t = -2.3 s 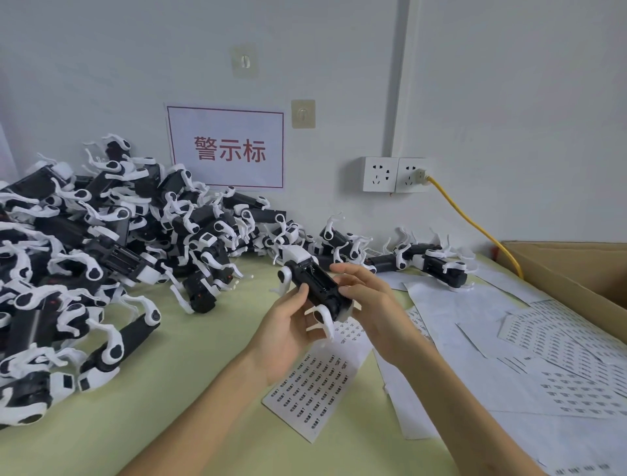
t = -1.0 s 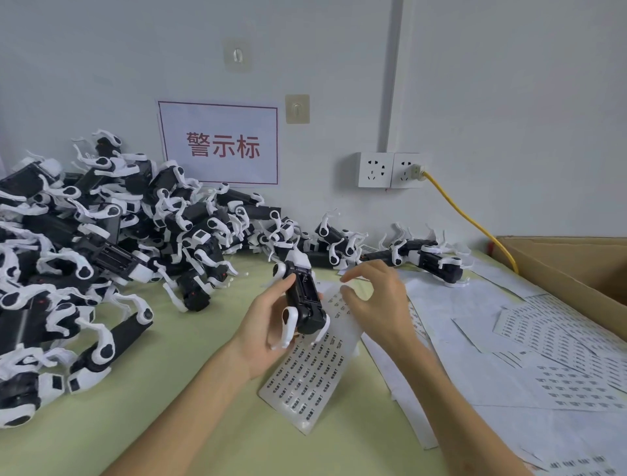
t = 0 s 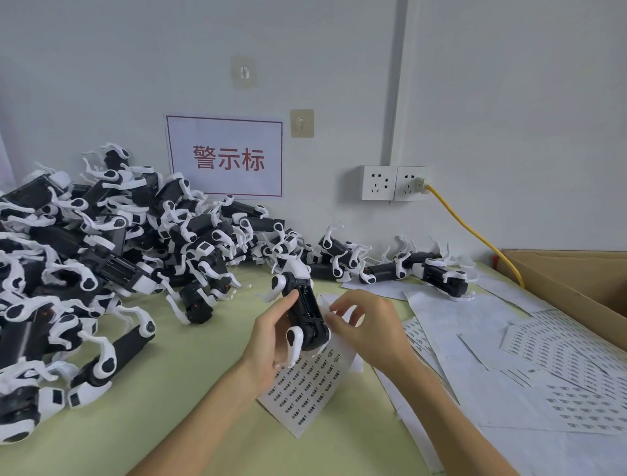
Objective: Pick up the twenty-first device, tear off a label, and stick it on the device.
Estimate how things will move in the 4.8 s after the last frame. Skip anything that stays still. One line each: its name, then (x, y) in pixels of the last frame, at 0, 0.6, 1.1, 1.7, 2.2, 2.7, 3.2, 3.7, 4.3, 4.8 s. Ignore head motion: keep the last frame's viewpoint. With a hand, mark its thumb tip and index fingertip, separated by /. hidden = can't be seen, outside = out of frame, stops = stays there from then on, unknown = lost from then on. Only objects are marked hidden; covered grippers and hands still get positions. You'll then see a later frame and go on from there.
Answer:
black and white robot dog device: (305, 311) (308, 314) (299, 307) (303, 307) (292, 299) (292, 299) (291, 291) (327, 280) (330, 315) (318, 307)
small printed label: hidden hidden (338, 300) (335, 305) (333, 300) (338, 301) hidden hidden hidden (363, 282)
left hand: (305, 294)/(322, 299) (307, 293)/(329, 302) (295, 286)/(314, 286) (294, 285)/(318, 281) (281, 279)/(302, 299) (280, 275)/(299, 298) (287, 277)/(306, 287) (326, 339)/(340, 302) (321, 299)/(344, 324) (320, 311)/(330, 305)
right hand: (326, 315)/(331, 316) (338, 312)/(335, 319) (348, 305)/(338, 285) (338, 308)/(331, 294) (334, 302)/(334, 297) (336, 305)/(340, 303) (319, 311)/(339, 266) (358, 282)/(354, 271) (355, 284)/(342, 275) (365, 277)/(367, 282)

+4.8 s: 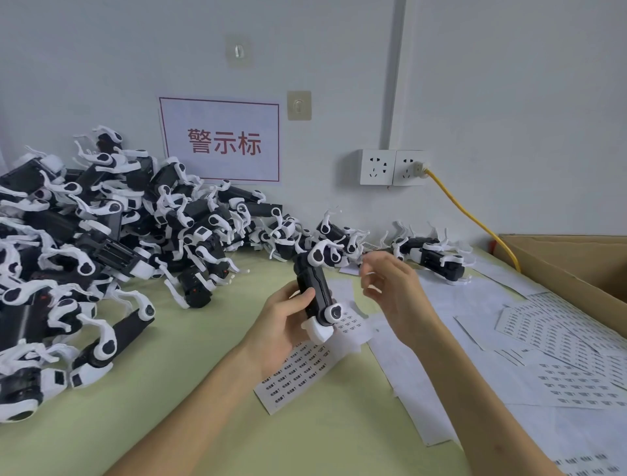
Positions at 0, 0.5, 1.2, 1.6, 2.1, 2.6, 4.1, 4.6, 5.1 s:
small printed label: (361, 264) (330, 280) stops
right hand: (363, 259)/(364, 265) (329, 280)/(332, 287) (330, 277)/(332, 282) (330, 278)/(333, 283) (330, 281)/(333, 283) (327, 279)/(348, 290) (323, 284)/(324, 289) stops

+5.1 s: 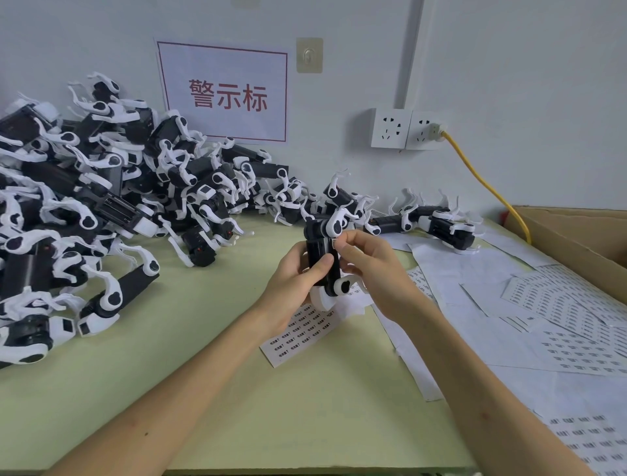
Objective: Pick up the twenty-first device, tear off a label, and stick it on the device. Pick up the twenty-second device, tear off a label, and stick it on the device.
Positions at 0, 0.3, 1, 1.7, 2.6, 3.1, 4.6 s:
black and white robot dog device: (323, 257) (323, 257) (321, 256) (322, 259) (318, 270) (316, 258) (388, 221)
small printed label: (333, 242) (333, 242) hidden hidden hidden (323, 252) hidden
left hand: (328, 255)/(329, 247) (329, 255)/(329, 247) (329, 251)/(329, 243) (328, 251)/(337, 241) (326, 255)/(336, 273) (334, 272)/(316, 254) (273, 218)/(300, 223)
right hand: (334, 244)/(334, 252) (334, 244)/(334, 249) (329, 241)/(342, 259) (331, 239)/(338, 261) (326, 255)/(337, 272) (382, 228)/(382, 240) (412, 214)/(394, 231)

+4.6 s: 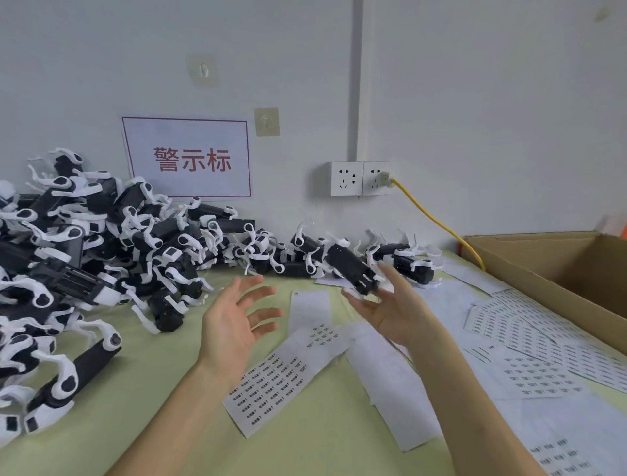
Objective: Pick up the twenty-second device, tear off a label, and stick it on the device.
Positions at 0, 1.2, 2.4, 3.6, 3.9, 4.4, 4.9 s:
black and white robot dog device: (163, 309) (179, 290) (295, 296) (301, 306) (304, 305) (252, 293) (260, 292)
white sheet of small labels: (288, 375) (288, 375) (288, 375) (288, 375) (288, 375) (288, 375) (278, 364)
left hand: (239, 279)/(266, 280) (200, 306)/(204, 297) (278, 300)/(288, 298) (299, 305)/(308, 293) (295, 303)/(310, 290) (244, 278)/(259, 298) (249, 282)/(265, 284)
right hand: (371, 261)/(358, 277) (365, 278)/(357, 280) (302, 295)/(296, 298) (301, 284)/(323, 307) (311, 287)/(303, 302) (292, 322)/(293, 303) (299, 333)/(297, 298)

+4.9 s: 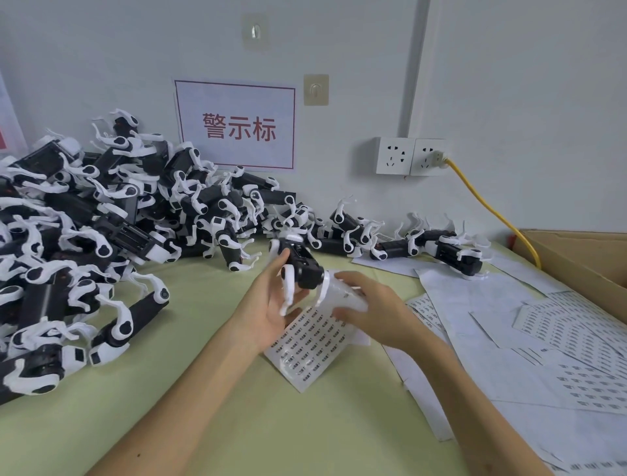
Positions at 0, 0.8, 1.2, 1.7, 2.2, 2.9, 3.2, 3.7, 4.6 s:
black and white robot dog device: (301, 264) (297, 259) (298, 256) (311, 262) (305, 261) (305, 261) (300, 261) (285, 247) (286, 248)
white sheet of small labels: (313, 337) (331, 320) (329, 317) (323, 325) (317, 330) (320, 331) (326, 326) (325, 339) (325, 339)
small printed label: hidden hidden hidden hidden hidden (340, 290) (357, 269) (342, 271) (335, 282)
left hand: (290, 253)/(305, 257) (292, 248)/(316, 261) (291, 248)/(312, 256) (309, 256)/(318, 264) (298, 251)/(316, 272) (299, 250)/(323, 265) (297, 255)/(306, 268) (277, 238)/(312, 250) (277, 238)/(312, 251)
right hand: (335, 309)/(335, 275) (334, 296)/(333, 277) (336, 287)/(339, 281) (332, 289)/(334, 298) (337, 291)/(334, 301) (345, 284)/(342, 292) (366, 271)/(362, 271) (357, 281)/(347, 256) (339, 287)/(335, 285)

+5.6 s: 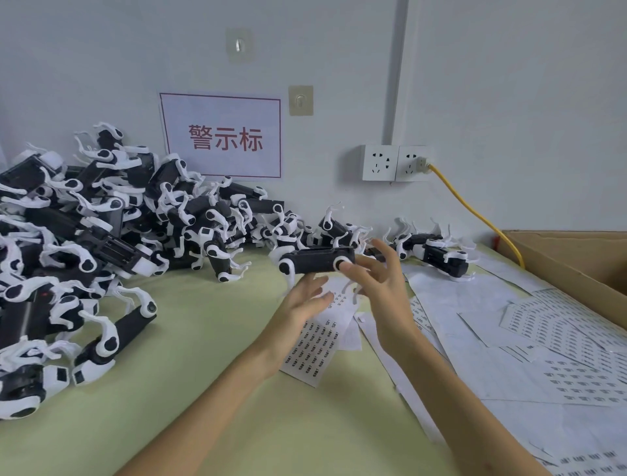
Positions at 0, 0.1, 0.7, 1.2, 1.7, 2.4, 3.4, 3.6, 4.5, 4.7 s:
black and white robot dog device: (315, 260) (325, 256) (324, 301) (311, 286) (323, 293) stops
small printed label: hidden hidden hidden (358, 263) (335, 274) (337, 271) (336, 274) stops
left hand: (333, 293)/(332, 264) (349, 314)/(335, 270) (319, 273)/(337, 292) (311, 275)/(321, 282) (325, 282)/(332, 284) (328, 290)/(322, 278) (330, 296)/(316, 281) (329, 297)/(316, 282) (330, 295)/(321, 280) (322, 291)/(336, 281)
right hand: (340, 265)/(367, 236) (351, 254)/(376, 240) (341, 271)/(346, 254) (360, 262)/(359, 265) (334, 275)/(333, 284) (337, 269)/(337, 278) (338, 273)/(339, 279) (338, 273)/(339, 278) (334, 273)/(350, 288) (334, 273)/(339, 285)

